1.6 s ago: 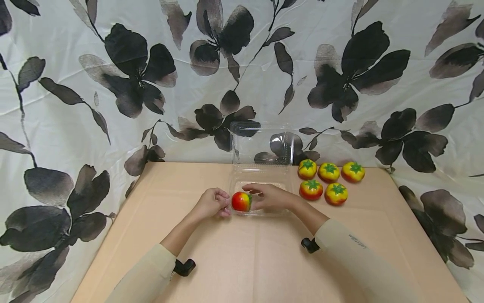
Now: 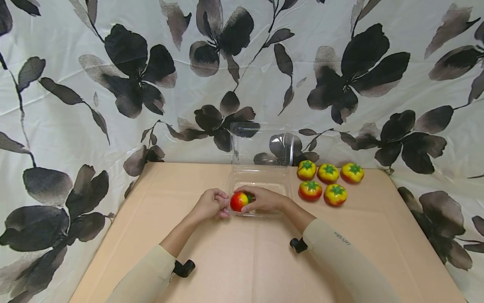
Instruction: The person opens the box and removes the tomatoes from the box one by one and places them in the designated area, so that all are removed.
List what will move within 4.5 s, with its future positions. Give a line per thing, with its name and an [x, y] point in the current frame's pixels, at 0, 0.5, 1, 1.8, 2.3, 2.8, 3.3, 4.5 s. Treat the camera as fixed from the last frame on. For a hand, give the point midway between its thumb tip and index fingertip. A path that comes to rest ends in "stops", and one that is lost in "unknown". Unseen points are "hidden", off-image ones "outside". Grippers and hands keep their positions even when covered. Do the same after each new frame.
red and yellow tomato: [240, 202] [241, 201] [241, 199] [249, 196] [258, 195] [273, 194] [292, 192] [339, 192]
right hand: [235, 203] [236, 203] [236, 202] [242, 198] [252, 197] [268, 195] [287, 193] [337, 189]

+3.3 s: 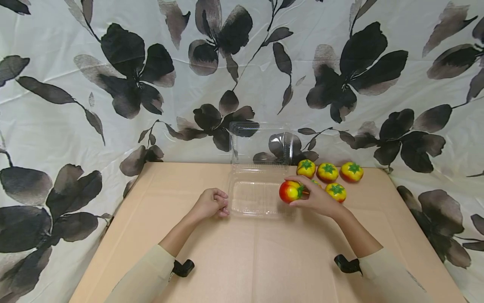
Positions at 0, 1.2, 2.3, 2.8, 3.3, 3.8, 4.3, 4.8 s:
red and yellow tomato: [291, 191] [338, 191] [362, 190] [363, 192] stops
right hand: [287, 192] [337, 188] [361, 189] stops

